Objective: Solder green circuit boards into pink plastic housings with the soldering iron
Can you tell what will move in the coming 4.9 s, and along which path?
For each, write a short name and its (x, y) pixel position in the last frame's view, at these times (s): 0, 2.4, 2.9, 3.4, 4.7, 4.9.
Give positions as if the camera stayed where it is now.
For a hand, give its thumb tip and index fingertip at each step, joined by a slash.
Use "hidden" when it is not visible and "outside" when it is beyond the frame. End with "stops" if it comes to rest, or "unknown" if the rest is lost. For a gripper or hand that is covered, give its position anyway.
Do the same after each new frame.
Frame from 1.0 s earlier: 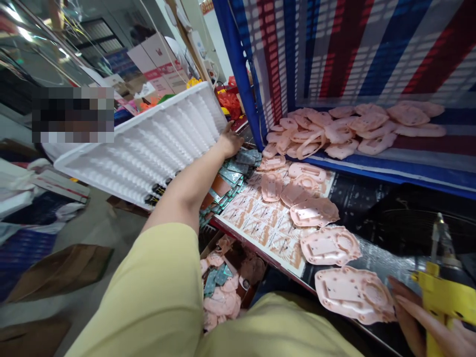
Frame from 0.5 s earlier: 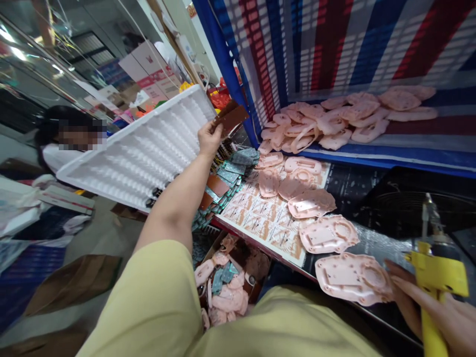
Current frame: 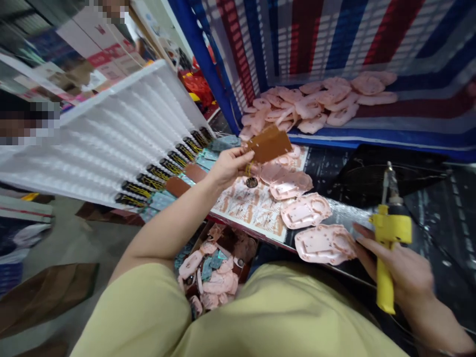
yellow soldering iron: hidden hidden hidden (367, 252) (376, 238) (366, 236)
green and brown circuit board: (269, 145) (325, 252) (331, 250) (311, 240) hidden hidden
left hand: (258, 153)/(251, 156) (314, 240)/(319, 246) (316, 237)/(313, 238) (318, 217)/(303, 208) (318, 234)/(315, 234) (318, 229)/(318, 229)

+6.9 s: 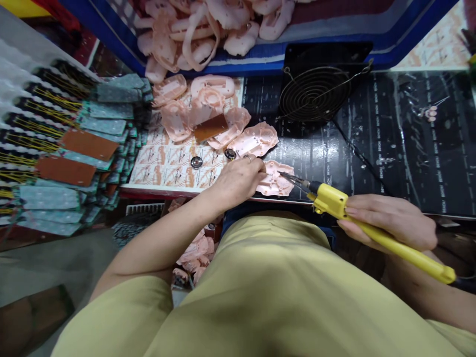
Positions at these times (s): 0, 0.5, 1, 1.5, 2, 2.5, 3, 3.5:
yellow soldering iron: (334, 198) (327, 201) (331, 197) (330, 201) (335, 195) (339, 191) (331, 199) (345, 195)

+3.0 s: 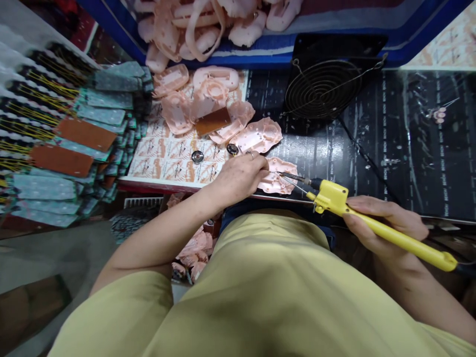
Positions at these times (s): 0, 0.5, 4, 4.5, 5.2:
yellow soldering iron: (334, 198) (349, 195) (350, 170) (334, 157) (222, 157)
green and brown circuit board: (213, 121) (213, 121) (213, 121) (217, 122) (205, 149)
pink plastic housing: (277, 176) (278, 176) (264, 182) stops
small round black speaker: (197, 157) (197, 157) (197, 157) (197, 157) (225, 180)
left hand: (265, 169)/(263, 173) (265, 169)/(263, 173) (222, 147)/(228, 139) (197, 145)/(198, 147) (201, 171)/(204, 175)
right hand: (341, 216)/(352, 207) (351, 212)/(367, 201) (326, 192)/(357, 167) (307, 188)/(308, 179) (220, 190)/(208, 190)

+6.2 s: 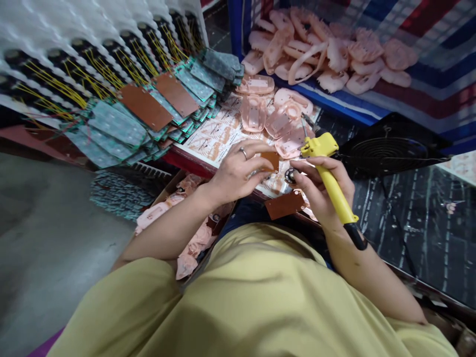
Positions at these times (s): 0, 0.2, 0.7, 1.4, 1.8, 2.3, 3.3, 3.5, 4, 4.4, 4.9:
yellow soldering iron: (321, 152) (327, 150) (329, 149) (289, 155) (301, 158) (344, 206) (308, 209) (322, 205) (312, 209) (317, 209) (319, 209)
green and brown circuit board: (269, 161) (261, 172) (240, 202) hidden hidden (242, 210) (245, 205) stops
small round black speaker: (290, 176) (293, 173) (295, 173) (274, 178) stops
left hand: (269, 170)/(272, 171) (273, 178)/(289, 170) (273, 172)/(276, 170) (261, 190)/(262, 192) (261, 186)/(260, 188) (259, 184)/(258, 188) (258, 184)/(258, 188) (258, 186)/(257, 189) (260, 181)/(258, 185) stops
right hand: (294, 179)/(310, 165) (298, 178)/(314, 163) (295, 181)/(315, 165) (274, 183)/(272, 174) (287, 183)/(279, 177) (343, 230)/(365, 204) (311, 225)/(318, 224) (327, 217)/(335, 218) (315, 225)/(321, 224) (320, 226)/(327, 224) (320, 225)/(334, 209)

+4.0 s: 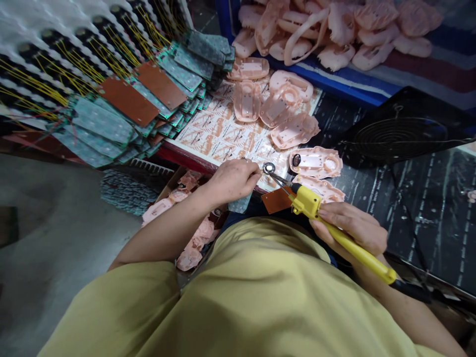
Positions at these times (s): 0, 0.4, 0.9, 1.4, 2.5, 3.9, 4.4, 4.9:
yellow soldering iron: (308, 202) (314, 203) (316, 202) (337, 186) (366, 168) (362, 158) (444, 213) (425, 213)
green and brown circuit board: (239, 202) (239, 202) (239, 201) (252, 198) (321, 185) hidden hidden hidden
pink plastic housing: (315, 162) (315, 162) (315, 162) (315, 162) (315, 162) (333, 175) (328, 175) (326, 175)
left hand: (255, 175)/(254, 178) (255, 174)/(255, 178) (255, 174)/(255, 179) (268, 168)/(263, 170) (308, 191)/(306, 192) (375, 153)/(344, 150) (322, 176)/(315, 178) (318, 171)/(311, 171)
right hand: (312, 219)/(318, 218) (317, 220)/(323, 219) (318, 219)/(331, 203) (306, 212)/(308, 209) (329, 197)/(339, 200) (347, 183)/(341, 177) (423, 248)/outside (411, 226)/(473, 213)

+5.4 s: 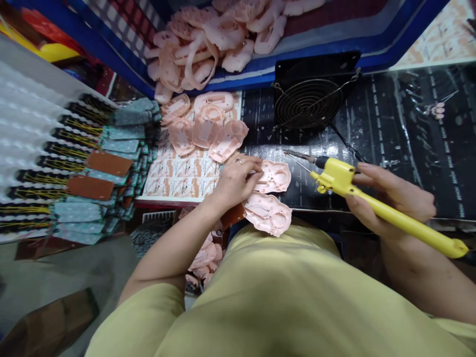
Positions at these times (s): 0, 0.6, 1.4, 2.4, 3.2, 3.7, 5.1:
yellow soldering iron: (338, 178) (326, 193) (331, 189) (341, 194) (321, 203) (330, 202) hidden
left hand: (260, 172)/(260, 175) (262, 173)/(263, 176) (262, 175)/(263, 179) (265, 180)/(264, 183) (266, 180)/(263, 185) (266, 180)/(265, 184) (263, 208)/(270, 175)
right hand: (342, 194)/(368, 166) (331, 208)/(341, 206) (335, 206)/(345, 205) (347, 211)/(361, 204) (328, 220)/(336, 220) (336, 218)/(344, 218) unknown

